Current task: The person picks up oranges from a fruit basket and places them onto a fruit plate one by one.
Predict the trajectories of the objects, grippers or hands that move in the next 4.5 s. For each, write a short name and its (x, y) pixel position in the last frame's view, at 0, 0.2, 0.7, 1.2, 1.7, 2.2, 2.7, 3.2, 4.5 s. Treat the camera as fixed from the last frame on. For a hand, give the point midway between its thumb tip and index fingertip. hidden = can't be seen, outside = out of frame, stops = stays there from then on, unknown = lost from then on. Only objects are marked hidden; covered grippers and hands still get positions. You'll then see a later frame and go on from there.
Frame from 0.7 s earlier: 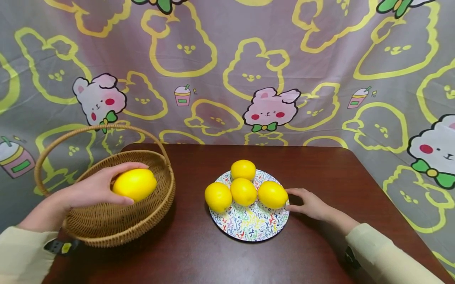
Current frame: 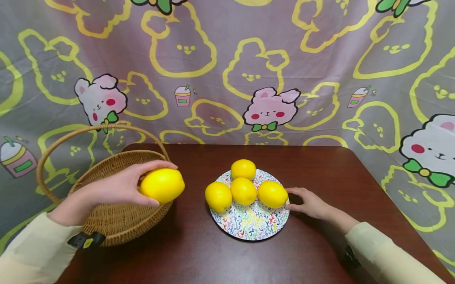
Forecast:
yellow-orange citrus fruit: (162, 185) (171, 185) (201, 186) (226, 188) (241, 196) (250, 214) (251, 221) (249, 223) (249, 218)
left hand: (167, 186) (175, 187) (206, 189) (230, 192) (245, 199) (254, 218) (255, 224) (253, 225) (245, 216)

